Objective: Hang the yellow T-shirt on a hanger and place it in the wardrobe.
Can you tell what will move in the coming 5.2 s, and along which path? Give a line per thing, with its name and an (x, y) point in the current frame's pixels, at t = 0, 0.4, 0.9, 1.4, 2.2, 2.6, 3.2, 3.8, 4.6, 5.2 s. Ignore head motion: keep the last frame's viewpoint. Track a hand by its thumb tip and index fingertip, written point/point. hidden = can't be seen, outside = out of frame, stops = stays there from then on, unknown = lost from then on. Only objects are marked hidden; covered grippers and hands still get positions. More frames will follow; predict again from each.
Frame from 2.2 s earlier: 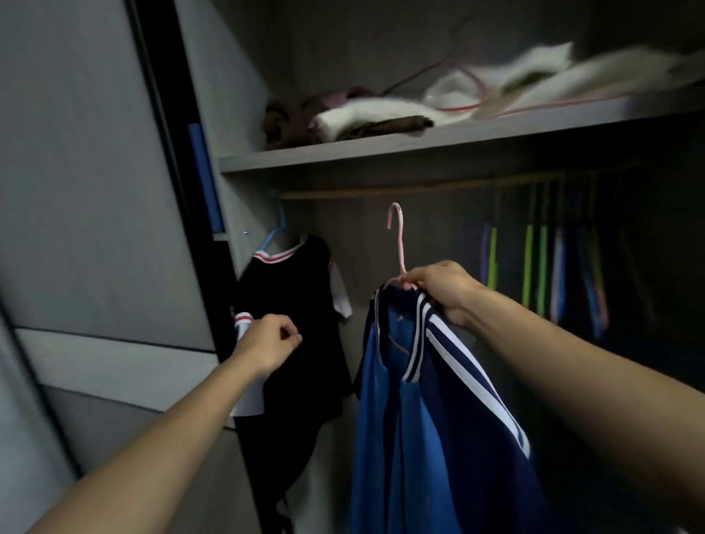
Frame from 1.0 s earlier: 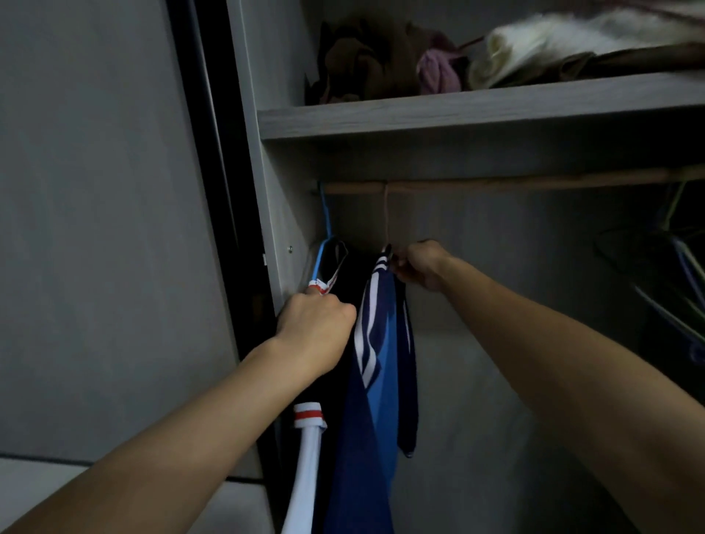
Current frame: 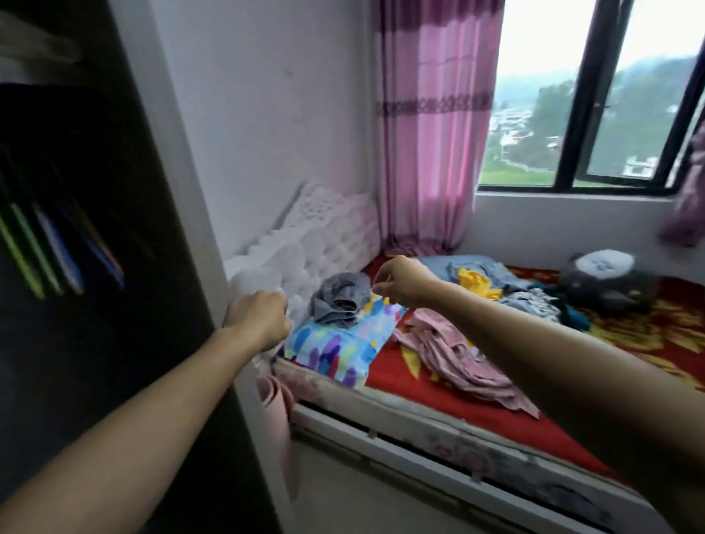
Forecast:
yellow polo shirt with white collar: (477, 283) (477, 283) (477, 283) (477, 283) (475, 299) (479, 274) (504, 250) (505, 241) (477, 282) (289, 400)
left hand: (285, 311)/(280, 311) (413, 275)/(407, 274) (479, 292)/(472, 292) (456, 311)/(452, 313) (461, 324)/(463, 326) (473, 294)/(472, 298) (495, 213)/(494, 204) (476, 200)/(476, 199) (430, 236)/(424, 242) (175, 366)/(179, 379)
right hand: (376, 291)/(378, 296) (493, 264)/(494, 268) (557, 285)/(557, 289) (515, 318)/(516, 321) (482, 351)/(479, 351) (510, 310)/(506, 309) (548, 221)/(543, 222) (555, 205)/(556, 205) (485, 236)/(498, 243) (276, 302)/(285, 312)

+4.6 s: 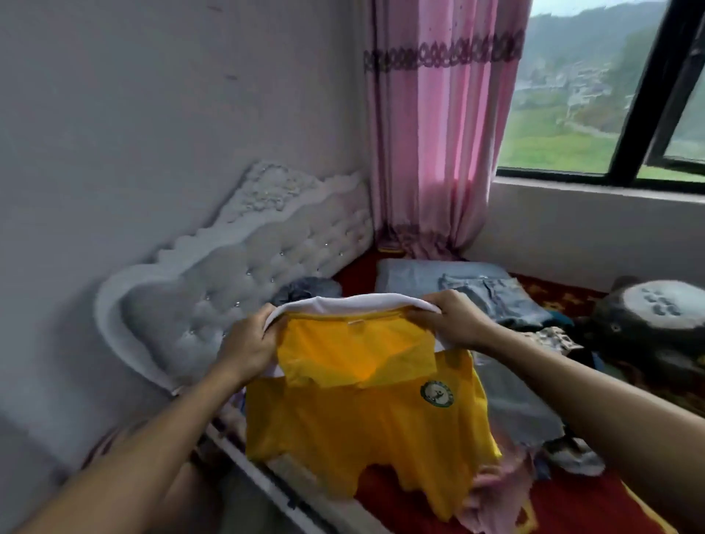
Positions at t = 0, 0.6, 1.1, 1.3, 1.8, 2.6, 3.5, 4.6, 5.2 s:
yellow polo shirt with white collar: (369, 407) outside hidden hidden hidden hidden hidden hidden hidden
left hand: (287, 315)/(290, 318) outside unknown
right hand: (408, 314)/(431, 328) outside outside unknown

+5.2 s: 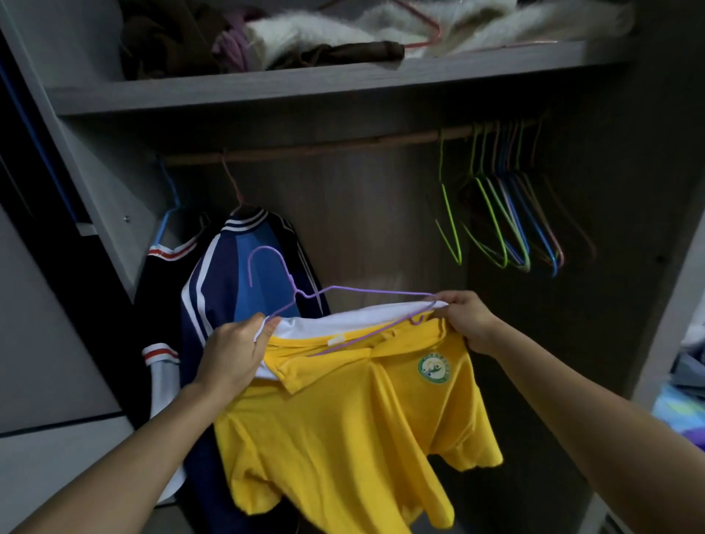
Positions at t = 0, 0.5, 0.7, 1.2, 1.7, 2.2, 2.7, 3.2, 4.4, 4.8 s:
yellow polo shirt with white collar: (358, 418) (338, 433) (338, 430) (328, 435) (338, 439) (352, 455) (432, 465) (398, 463) (318, 323) (301, 310)
purple wire hanger: (308, 316) (295, 345) (298, 347) (324, 346) (327, 331) (368, 355) (433, 345) (393, 346) (285, 177) (274, 195)
left hand: (275, 318)/(254, 343) (305, 331)/(281, 336) (303, 324)/(271, 362) (323, 327)/(324, 327) (243, 313)/(227, 341) (267, 335)/(261, 358) (289, 355)/(287, 370) (317, 321)/(318, 316) (224, 237)/(223, 230) (301, 189)/(303, 190)
right hand: (432, 316)/(422, 311) (413, 330)/(407, 335) (441, 330)/(431, 335) (387, 341)/(380, 298) (377, 312)/(385, 318) (371, 314)/(378, 333) (439, 296)/(450, 321) (394, 297)/(412, 324) (291, 188)/(287, 191) (365, 175)/(365, 173)

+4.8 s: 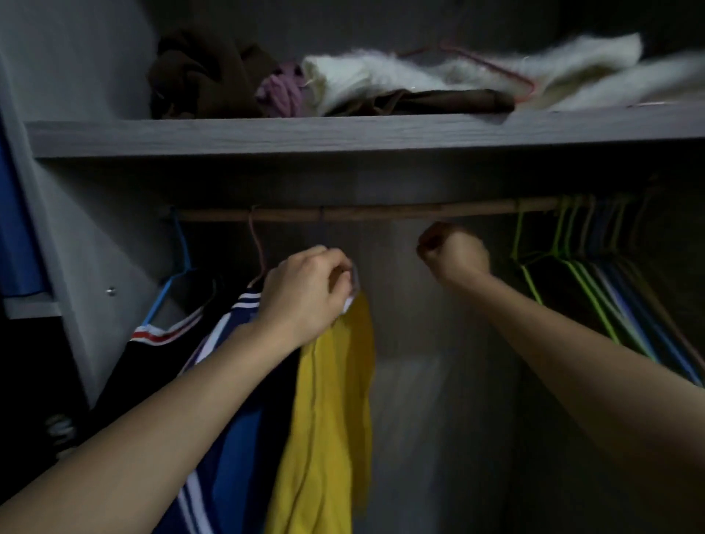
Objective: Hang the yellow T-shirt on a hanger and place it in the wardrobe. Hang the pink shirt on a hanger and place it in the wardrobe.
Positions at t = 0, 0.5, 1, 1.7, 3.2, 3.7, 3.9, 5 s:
lime green wire hanger: (529, 281) (537, 314) (565, 371) hidden hidden hidden hidden hidden
left hand: (349, 270)/(350, 268) (420, 322)/(411, 320) (429, 390)/(423, 387) unknown
right hand: (423, 248)/(422, 246) (516, 285)/(524, 274) (573, 334)/(565, 343) unknown

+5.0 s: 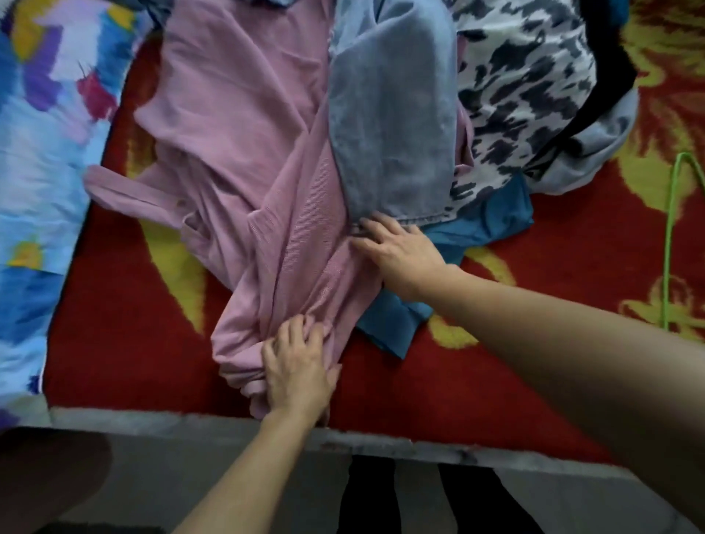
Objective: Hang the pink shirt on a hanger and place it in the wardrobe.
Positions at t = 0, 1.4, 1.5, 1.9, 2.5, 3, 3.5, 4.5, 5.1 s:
lime green wire hanger: (677, 242) (677, 242) (677, 242) (677, 242) (677, 242) (677, 242) (698, 274) (640, 164) (442, 185)
pink button-up shirt: (270, 209) hidden hidden hidden (624, 503) (469, 287) (427, 289) (434, 289) (426, 293)

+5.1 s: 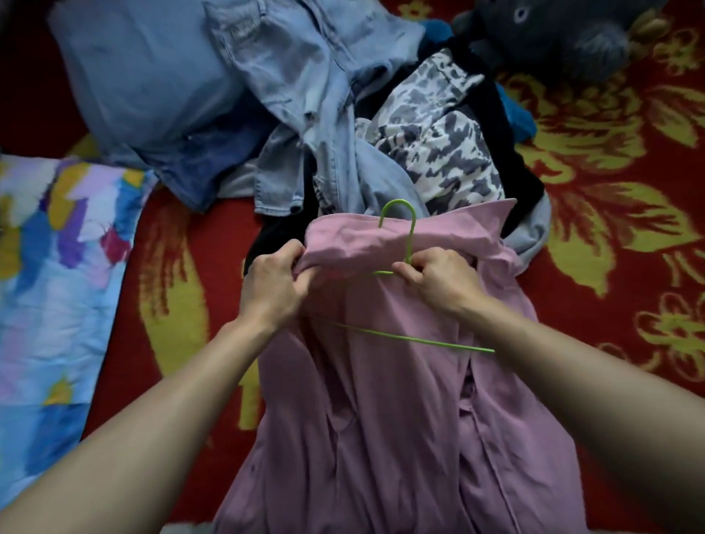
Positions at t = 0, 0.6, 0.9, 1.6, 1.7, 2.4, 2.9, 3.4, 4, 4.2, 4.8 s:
lime green wire hanger: (397, 303) (394, 290) (397, 274) (412, 263) (405, 270) (413, 269) (421, 268) (428, 282) outside hidden hidden
pink button-up shirt: (397, 391) (407, 371) (407, 364) (432, 367) (421, 370) (410, 385) (421, 384) (427, 387) outside hidden hidden
left hand: (318, 265)/(301, 269) (350, 288)/(338, 286) (348, 276)/(330, 280) (354, 269)/(341, 267) (351, 262)/(339, 265) (291, 306)/(287, 298) (376, 314)/(383, 314) (375, 281)/(366, 286) (445, 288)/(422, 221) unknown
right hand: (394, 261)/(421, 285) (391, 252)/(405, 279) (475, 247)/(488, 230) (535, 271)/(522, 269) (489, 335)/(492, 336) (449, 251)/(469, 266) (452, 250)/(460, 232) (435, 244)/(438, 236) (636, 70)/(609, 159) unknown

